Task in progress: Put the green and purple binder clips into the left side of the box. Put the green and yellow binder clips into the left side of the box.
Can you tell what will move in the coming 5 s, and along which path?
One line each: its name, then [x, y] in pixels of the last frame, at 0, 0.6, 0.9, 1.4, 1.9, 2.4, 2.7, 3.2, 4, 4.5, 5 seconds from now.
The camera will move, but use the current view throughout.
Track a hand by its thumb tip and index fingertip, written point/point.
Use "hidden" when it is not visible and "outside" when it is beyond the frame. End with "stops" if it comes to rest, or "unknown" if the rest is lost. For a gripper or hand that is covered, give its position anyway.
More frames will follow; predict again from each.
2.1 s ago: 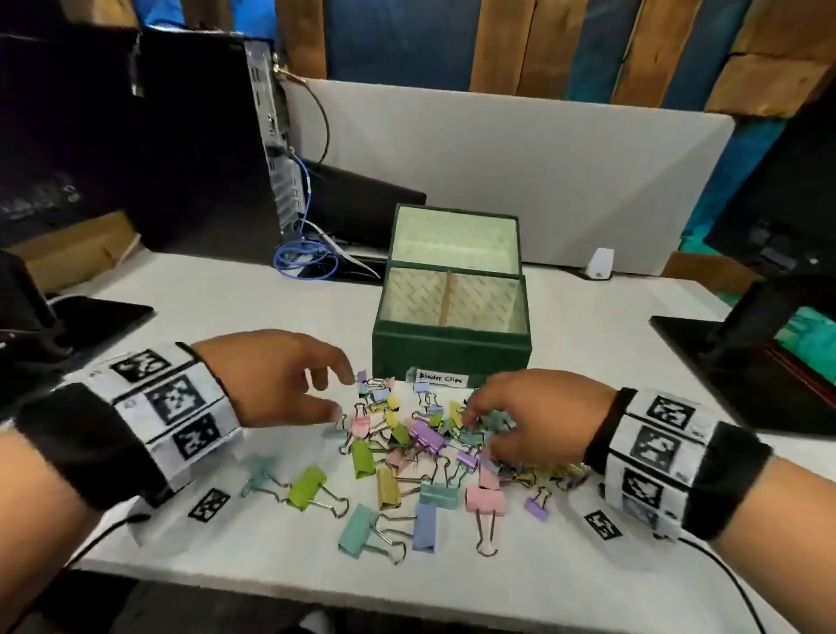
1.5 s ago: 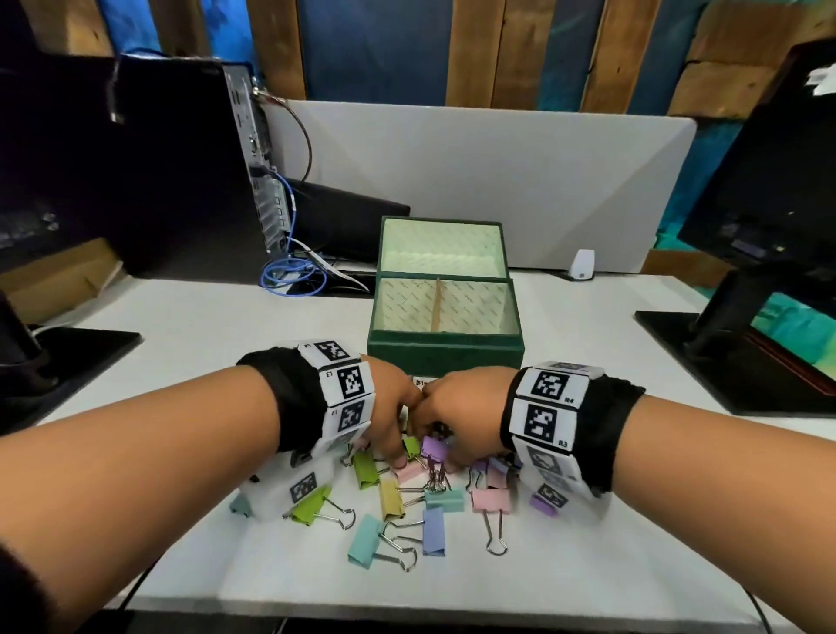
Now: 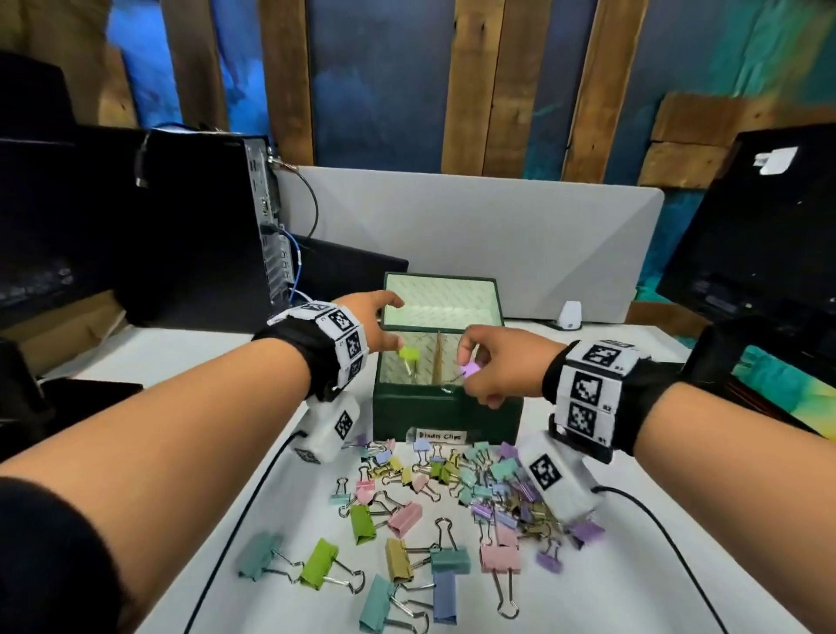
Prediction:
large green binder clip: [319, 563] [319, 563] [319, 563] [312, 539] [307, 423] [371, 356] [392, 336] hidden hidden hidden hidden
pink binder clip: [405, 518] [405, 518] hidden hidden hidden [492, 410] [452, 328] hidden hidden hidden hidden
green binder clip: [362, 523] [362, 523] [362, 523] [362, 523] [393, 502] [456, 471] [456, 471] [456, 471] [460, 482] [475, 348] hidden
large teal binder clip: [259, 556] [259, 556] [259, 556] [259, 556] [259, 556] [259, 556] [259, 556] [259, 556] [285, 508] [384, 359] hidden
left hand: [407, 342]/[400, 308] [309, 552]/[342, 502] [320, 596]/[352, 535] [315, 571]/[326, 523] [320, 448]/[316, 411] [385, 377]/[372, 351] [406, 356]/[394, 331] [323, 420]/[329, 402] [274, 532]/[294, 500] [385, 378]/[389, 346] [383, 478]/[398, 452]
right hand: [463, 388]/[457, 368] [388, 430]/[377, 415] [394, 528]/[359, 492] [362, 498]/[345, 502] [403, 522]/[379, 507] [466, 410]/[460, 404] [450, 347]/[442, 334] [447, 415]/[424, 416] [475, 497]/[449, 476] [461, 358]/[463, 347] [447, 395]/[425, 379]

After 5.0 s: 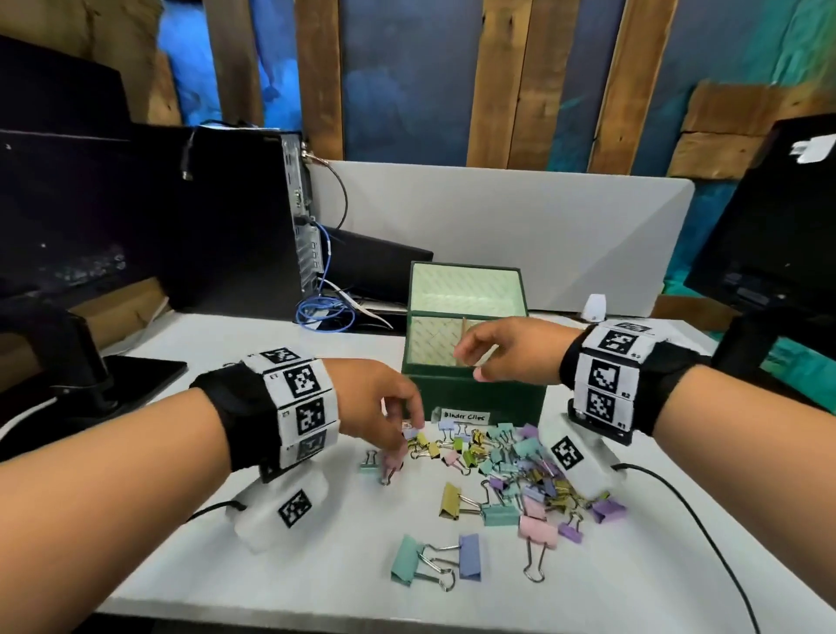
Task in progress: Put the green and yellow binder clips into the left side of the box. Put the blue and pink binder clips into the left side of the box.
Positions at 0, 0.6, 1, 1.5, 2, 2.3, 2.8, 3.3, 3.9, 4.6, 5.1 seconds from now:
large teal binder clip: [406, 560] [405, 542] [390, 402] [432, 340] hidden hidden hidden hidden hidden hidden hidden
large yellow binder clip: [451, 501] [448, 500] [453, 494] [471, 331] hidden hidden hidden hidden hidden hidden hidden
large blue binder clip: [469, 556] [469, 556] [469, 556] [469, 556] [469, 556] [469, 556] hidden hidden hidden [437, 340] [429, 355]
teal binder clip: [500, 515] [500, 515] [500, 515] [500, 515] [500, 515] [500, 515] [488, 527] [469, 513] [443, 383] [448, 325] hidden
large pink binder clip: [538, 531] [538, 531] [538, 531] [538, 531] [538, 531] [538, 531] [551, 535] [561, 479] [535, 368] hidden hidden
left hand: [412, 449]/[426, 427] [403, 565]/[418, 523] [385, 423]/[389, 388] [426, 334]/[424, 312] [420, 379]/[433, 370] [465, 559]/[487, 511] [490, 561]/[518, 509] [466, 524]/[481, 495] [457, 404]/[459, 393] [451, 328]/[449, 310] [504, 449]/[511, 431]
right hand: [472, 375]/[451, 360] [443, 526]/[427, 496] [448, 506]/[438, 489] [470, 333]/[472, 320] [475, 360]/[460, 352] [532, 514]/[505, 504] [559, 567]/[515, 531] [564, 506]/[549, 478] [522, 395]/[520, 368] [501, 377]/[491, 365] [576, 448]/[549, 437]

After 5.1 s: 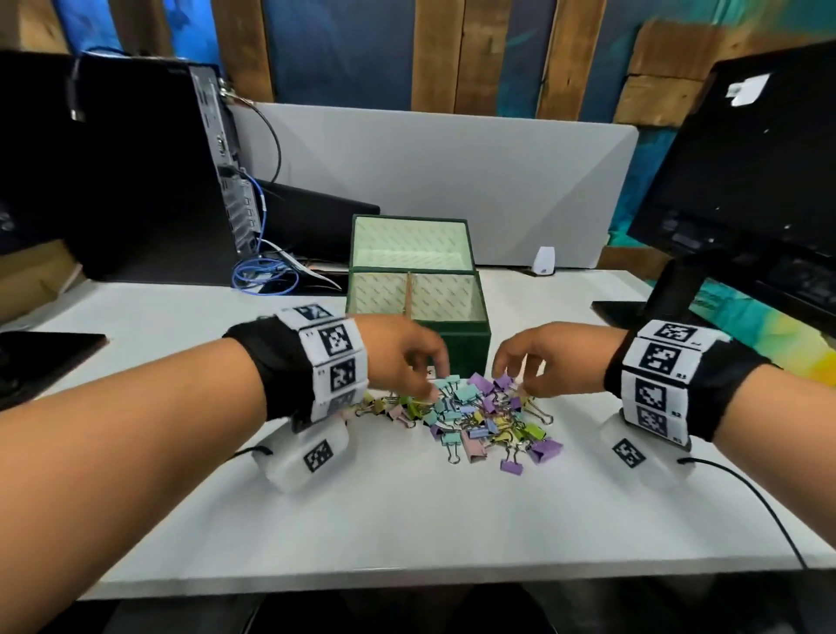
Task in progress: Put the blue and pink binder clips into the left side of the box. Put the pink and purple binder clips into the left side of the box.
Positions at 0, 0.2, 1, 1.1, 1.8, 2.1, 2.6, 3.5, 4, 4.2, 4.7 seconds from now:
pink binder clip: [474, 447] [474, 447] hidden hidden hidden [436, 410] [436, 421] [427, 421] [420, 396] [409, 375] [357, 265]
yellow binder clip: hidden hidden hidden hidden [525, 392] [525, 392] [525, 392] [521, 393] [528, 369] [518, 363] [399, 261]
large purple binder clip: [543, 450] [543, 450] [555, 402] hidden hidden hidden hidden hidden hidden hidden hidden
left hand: [443, 397]/[452, 380] [458, 449]/[470, 425] [460, 440]/[487, 424] [456, 433]/[481, 424] [442, 445]/[469, 405] [444, 438]/[448, 404] [430, 428]/[452, 412] [414, 438]/[448, 417] [409, 427]/[429, 390] [411, 404]/[424, 369] [364, 292]/[375, 264]
right hand: [515, 391]/[490, 383] [528, 444]/[521, 425] [542, 416]/[531, 411] [544, 402]/[542, 416] [535, 373]/[539, 389] [531, 373]/[537, 387] [539, 367]/[538, 368] [513, 413]/[527, 388] [516, 389]/[531, 364] [504, 378]/[520, 356] [388, 278]/[401, 263]

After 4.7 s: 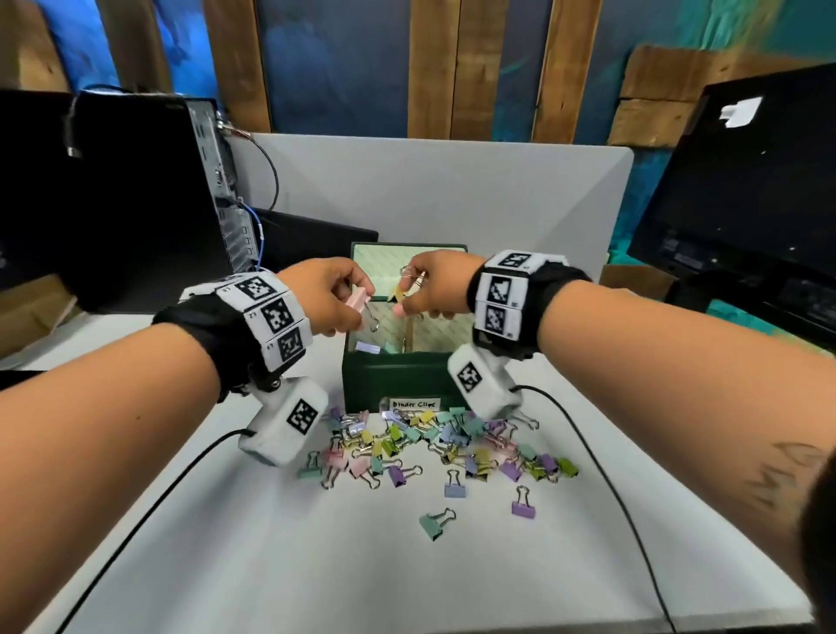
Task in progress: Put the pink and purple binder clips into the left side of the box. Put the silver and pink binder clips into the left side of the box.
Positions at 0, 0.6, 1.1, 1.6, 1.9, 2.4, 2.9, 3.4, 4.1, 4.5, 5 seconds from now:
pink binder clip: [357, 298] [394, 349] hidden hidden hidden hidden hidden hidden hidden hidden hidden
purple binder clip: [508, 407] [508, 407] [522, 413] [539, 416] [546, 400] hidden hidden hidden hidden hidden hidden
purple binder clip: [487, 416] [487, 416] [487, 416] [476, 418] [470, 419] [359, 298] [372, 349] hidden hidden hidden hidden
pink binder clip: hidden [498, 446] [498, 446] [498, 446] [498, 446] [498, 446] [498, 446] [498, 446] [506, 444] [509, 441] [503, 418]
left hand: [365, 325]/[376, 297] [390, 327]/[390, 287] [483, 437]/[496, 395] [478, 441]/[485, 427] [465, 428]/[479, 418] [356, 315]/[370, 297] [366, 313]/[372, 286] [475, 421]/[486, 399] [488, 476]/[483, 446] [475, 467]/[481, 451] [450, 382]/[464, 406]
right hand: [389, 310]/[402, 293] [481, 339]/[475, 338] [529, 435]/[503, 411] [539, 432]/[521, 419] [542, 415]/[527, 404] [411, 326]/[406, 318] [423, 325]/[408, 320] [521, 452]/[485, 438] [511, 457]/[502, 435] [506, 458]/[497, 432] [506, 417]/[503, 408]

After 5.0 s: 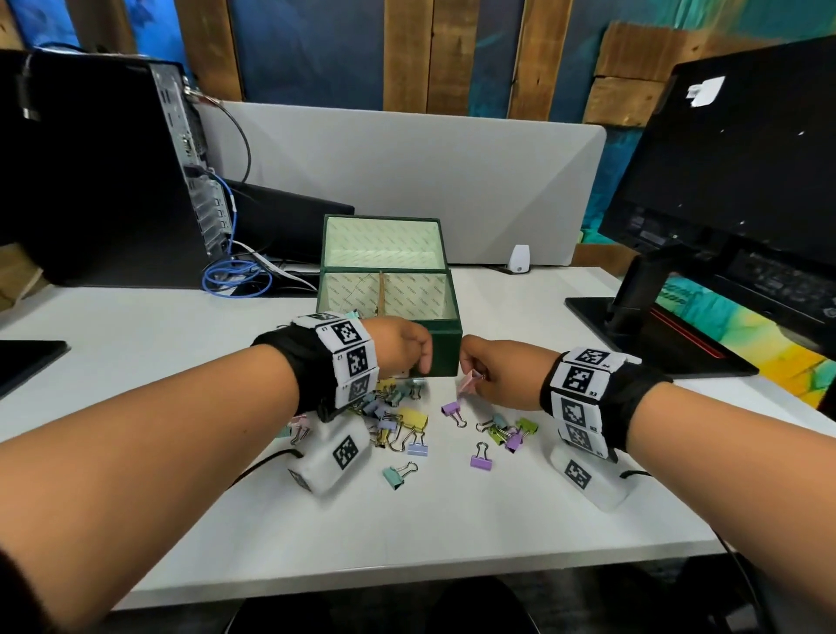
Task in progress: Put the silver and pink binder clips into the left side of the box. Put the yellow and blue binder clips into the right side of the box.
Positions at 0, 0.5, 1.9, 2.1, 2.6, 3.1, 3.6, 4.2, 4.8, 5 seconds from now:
pink binder clip: [468, 382] [464, 378] [351, 306] stops
bunch of small clips with yellow: hidden hidden hidden hidden hidden hidden [348, 414] [348, 405] [342, 401] [336, 393]
bunch of small clips with blue: hidden hidden hidden hidden hidden hidden [412, 406] [419, 402] [430, 373] [432, 342]
left hand: [416, 347]/[429, 369] [440, 434]/[396, 408] [366, 267]/[357, 244] [325, 285]/[332, 284] [311, 449]/[315, 380] [335, 440]/[339, 382] [365, 458]/[363, 408] [339, 435]/[362, 410] [337, 423]/[351, 410] [338, 413]/[340, 399]
right hand: [470, 381]/[467, 372] [471, 375]/[463, 368] [450, 335]/[441, 331] [475, 365]/[468, 360] [494, 458]/[478, 400] [444, 436]/[432, 394] [395, 453]/[383, 405] [410, 425]/[398, 411] [417, 395]/[413, 396] [415, 359]/[411, 359]

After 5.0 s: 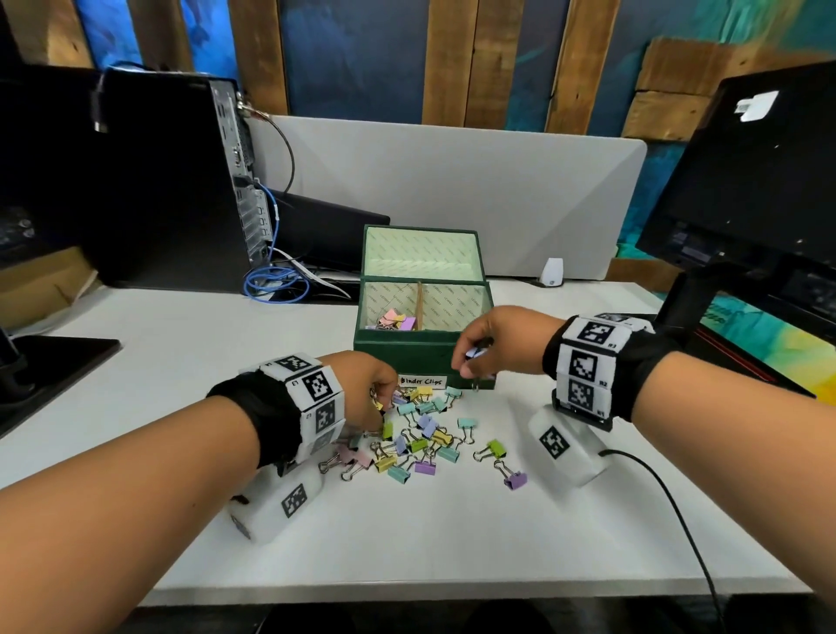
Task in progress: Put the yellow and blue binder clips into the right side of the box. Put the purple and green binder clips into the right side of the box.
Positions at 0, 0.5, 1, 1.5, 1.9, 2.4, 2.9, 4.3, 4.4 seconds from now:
bunch of small clips with yellow: [378, 401] [412, 307] hidden hidden hidden hidden hidden hidden hidden
bunch of small clips with blue: [474, 354] [454, 295] hidden hidden hidden hidden hidden hidden hidden
bunch of small green and purple clips: hidden hidden [498, 450] [498, 450] [497, 451] [464, 427] [467, 419] [477, 423] [475, 423]
bunch of small purple and pink clips: hidden hidden hidden hidden [373, 432] [380, 427] [381, 427] [353, 427] [348, 426]
left hand: [379, 421]/[382, 408] [413, 320]/[415, 304] [449, 306]/[447, 292] [391, 436]/[398, 394] [373, 467]/[387, 399] [387, 474]/[398, 413] [380, 444]/[390, 432] [356, 462]/[369, 426] [353, 460]/[364, 437]
right hand: [457, 371]/[452, 371] [448, 309]/[437, 300] [494, 343]/[485, 346] [444, 423]/[427, 401] [502, 484]/[462, 415] [455, 463]/[433, 423] [471, 436]/[448, 424] [485, 436]/[470, 424] [483, 435]/[469, 422]

